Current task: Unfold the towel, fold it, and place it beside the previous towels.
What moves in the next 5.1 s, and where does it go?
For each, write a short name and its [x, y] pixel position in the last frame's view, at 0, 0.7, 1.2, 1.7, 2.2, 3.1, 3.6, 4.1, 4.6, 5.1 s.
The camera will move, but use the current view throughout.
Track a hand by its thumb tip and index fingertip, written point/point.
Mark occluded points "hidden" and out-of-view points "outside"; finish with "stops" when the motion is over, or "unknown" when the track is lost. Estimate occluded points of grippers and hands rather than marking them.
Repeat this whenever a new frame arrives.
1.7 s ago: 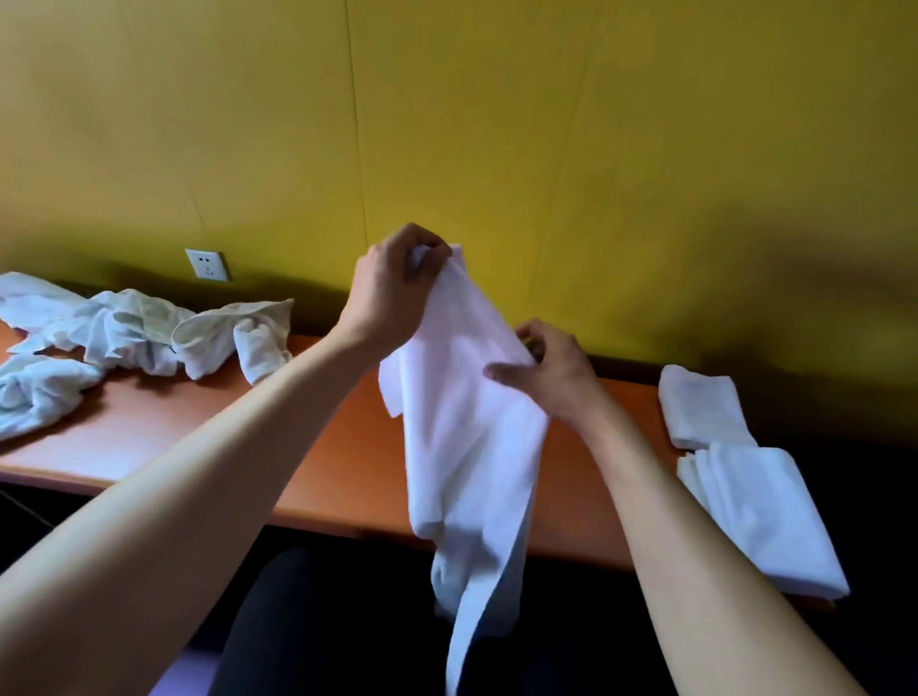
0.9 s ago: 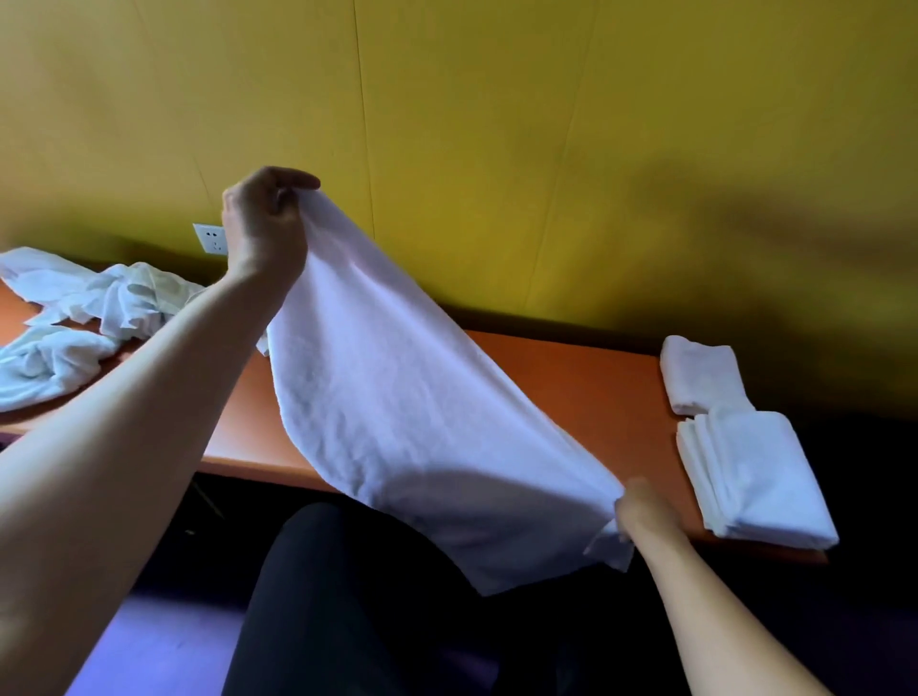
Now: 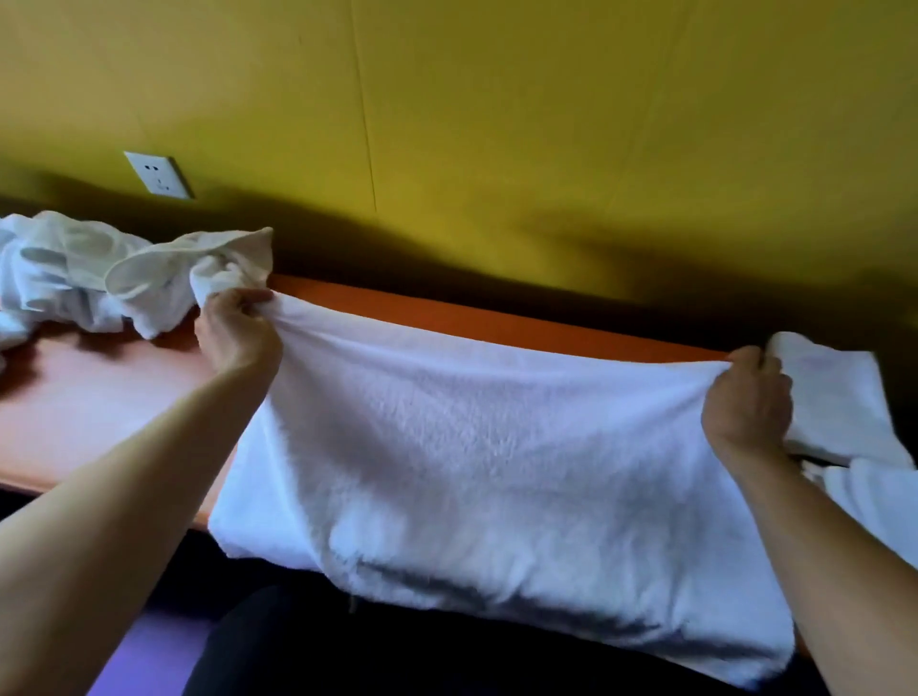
white towel with round logo: [502, 481] [492, 445] [507, 440] [516, 446] [557, 451] [502, 458] [445, 452] [459, 446] [468, 502] [474, 542]
left hand: [241, 319]/[265, 292] [437, 408]/[425, 377] [567, 489]/[563, 453] [705, 609]/[714, 607] [804, 585]/[779, 585] [414, 455]/[412, 501] [313, 486]/[310, 532] [332, 508]/[290, 510] [298, 579]/[302, 562] [298, 606]/[307, 600]
right hand: [743, 380]/[752, 366] [636, 407]/[647, 385] [723, 408]/[736, 398] [719, 413]/[742, 408] [790, 360]/[795, 370] [546, 257]/[539, 259] [429, 296]/[436, 290] [554, 543]/[587, 558] [629, 608]/[645, 588] [650, 636]/[661, 611]

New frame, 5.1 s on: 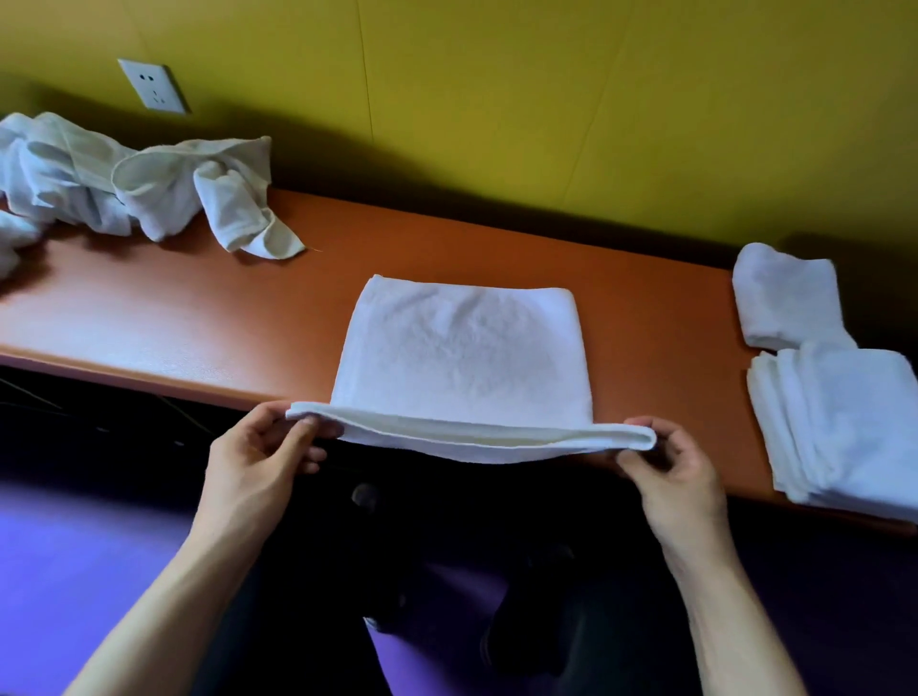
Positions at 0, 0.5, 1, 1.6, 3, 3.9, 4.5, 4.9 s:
white towel with round logo: [465, 373] [477, 358] [467, 369] [493, 367] [487, 377] [494, 416] [611, 411] [674, 358]
left hand: [312, 419]/[320, 414] [354, 256]/[349, 280] [432, 325]/[432, 309] [479, 380]/[475, 360] [432, 308]/[416, 295] [473, 387]/[471, 403] [636, 404]/[632, 385] [747, 316]/[718, 325]
right hand: [614, 454]/[624, 429] [600, 282]/[595, 301] [559, 305]/[551, 290] [548, 420]/[556, 409] [546, 350]/[565, 337] [580, 409]/[580, 412] [792, 394]/[753, 380] [824, 314]/[830, 307]

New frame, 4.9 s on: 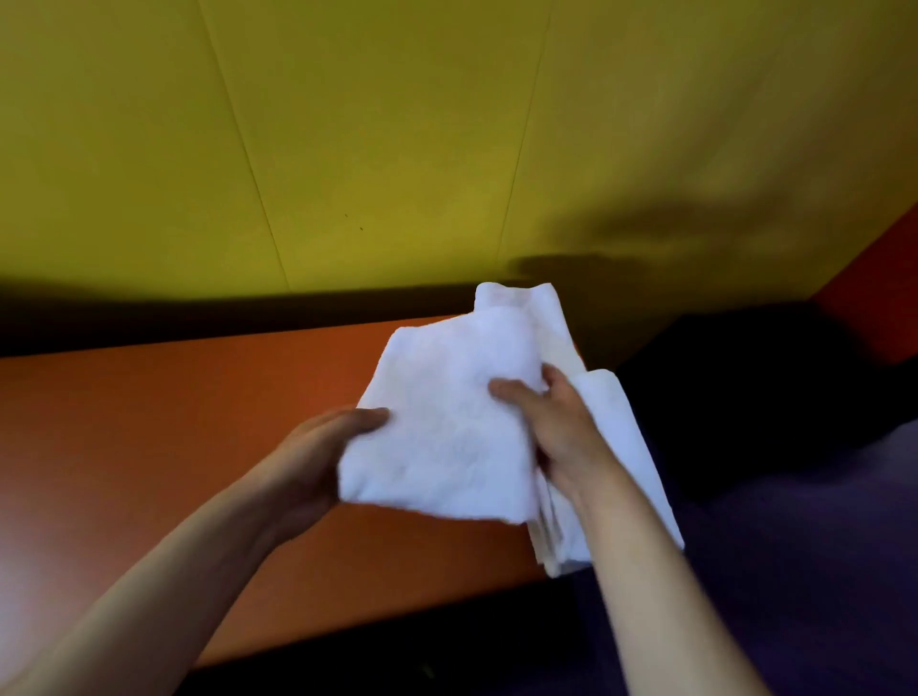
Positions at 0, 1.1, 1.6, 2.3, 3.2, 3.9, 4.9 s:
white towel with round logo: [448, 419] [531, 318] [544, 310] stops
left hand: [396, 421]/[401, 420] [455, 362]/[455, 327] [230, 461]/[222, 421] outside outside outside outside
right hand: [487, 384]/[506, 364] [501, 340]/[504, 307] [311, 420]/[314, 370] outside outside [70, 446]/[67, 432] [368, 441]/[378, 478]

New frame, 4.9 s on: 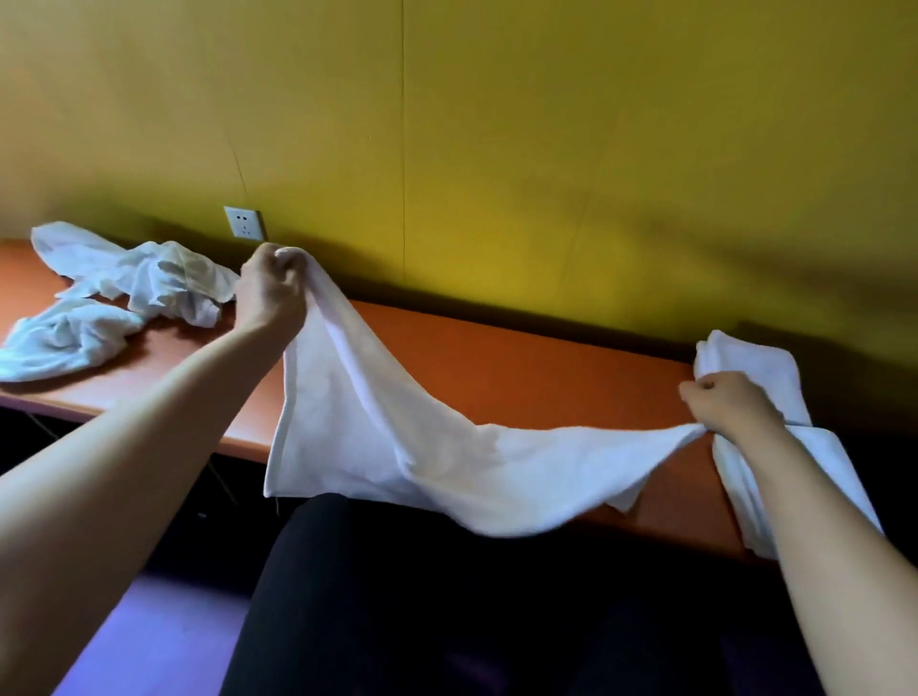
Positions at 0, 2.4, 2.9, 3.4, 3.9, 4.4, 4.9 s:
off-white towel: [445, 452] [467, 438] [465, 427] [470, 412] [486, 415] [529, 412] [474, 406]
right hand: [691, 390]/[691, 413] [612, 358]/[622, 357] [604, 380]/[613, 378] [636, 383]/[654, 383] [646, 384]/[657, 386] [689, 335]/[694, 350] [522, 288]/[519, 289]

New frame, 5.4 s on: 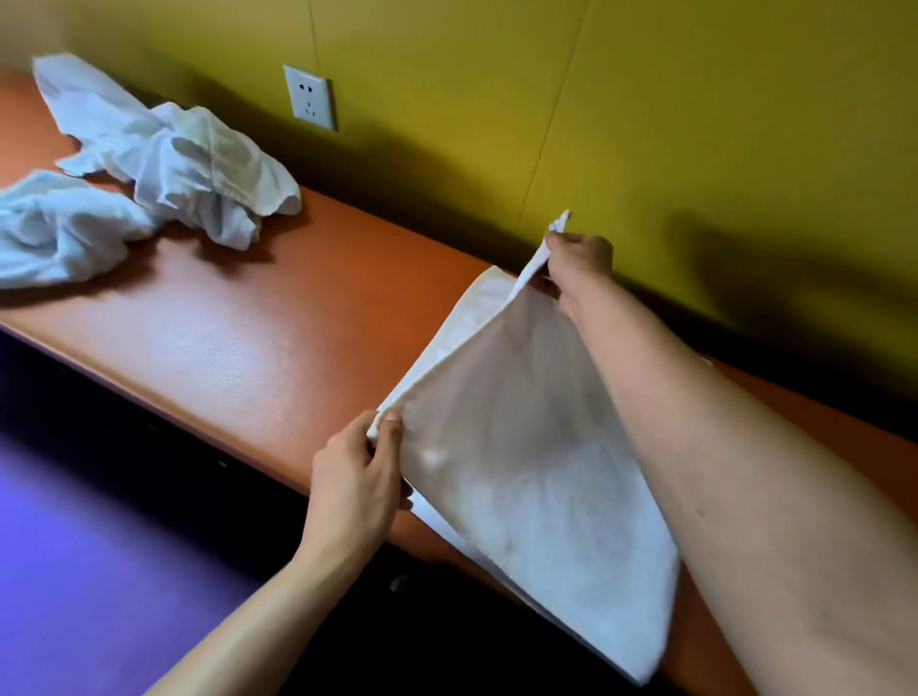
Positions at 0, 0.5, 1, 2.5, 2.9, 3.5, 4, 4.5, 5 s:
off-white towel: [534, 466] [530, 449] [569, 488] [593, 476] [612, 490] [697, 555] [740, 624] [721, 649] [672, 584]
left hand: [386, 411]/[401, 448] [375, 447]/[349, 431] [390, 485]/[362, 494] [530, 413]/[520, 375] [608, 543]/[591, 494] outside/[634, 619] [628, 694]/[629, 669] [645, 564]/[625, 521] [585, 540]/[549, 512]
right hand: [542, 235]/[538, 242] [613, 489]/[613, 471] outside/[661, 654] [729, 450]/[732, 421] [695, 524]/[690, 492] [690, 688]/[724, 621] outside [774, 680]/[782, 673] [741, 621]/[757, 627]

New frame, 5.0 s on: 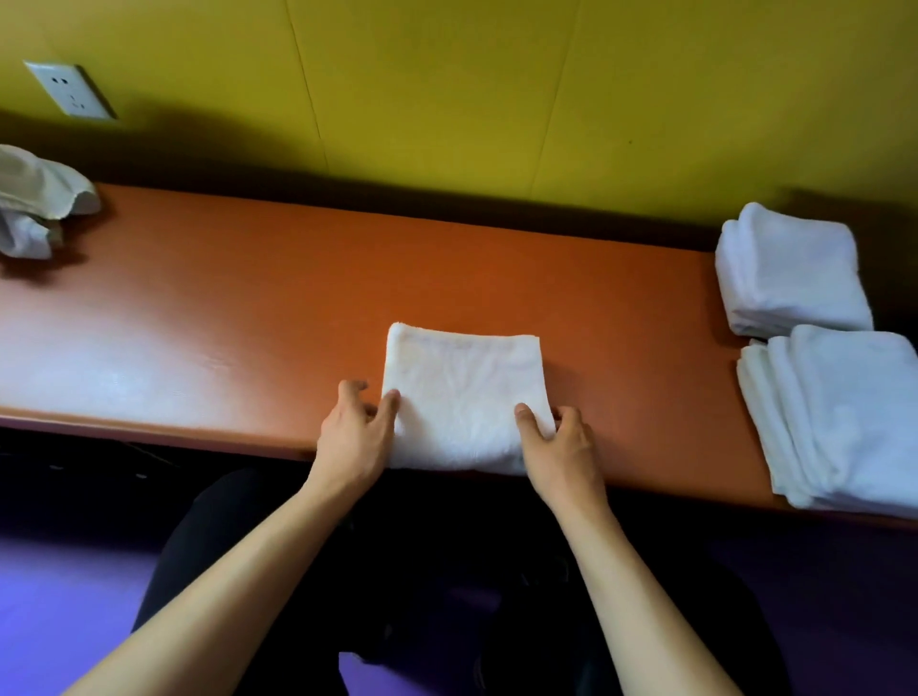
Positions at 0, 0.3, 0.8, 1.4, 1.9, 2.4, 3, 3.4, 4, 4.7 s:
off-white towel: [465, 397] [476, 419] [637, 365] [871, 228] [823, 257] [833, 257] [833, 257] hidden hidden hidden
left hand: [389, 388]/[371, 382] [415, 396]/[391, 398] [576, 350]/[553, 300] [818, 204]/[818, 153] [775, 279]/[770, 244] [725, 316]/[722, 283] [455, 353]/[447, 320] [220, 346]/[217, 326] [44, 283]/[27, 247] outside
right hand: [521, 406]/[550, 411] [529, 417]/[534, 441] [703, 350]/[705, 345] outside [868, 278]/[858, 275] [784, 319]/[791, 285] [520, 333]/[516, 293] [298, 328]/[291, 296] [173, 299]/[160, 270] [162, 314]/[161, 286]

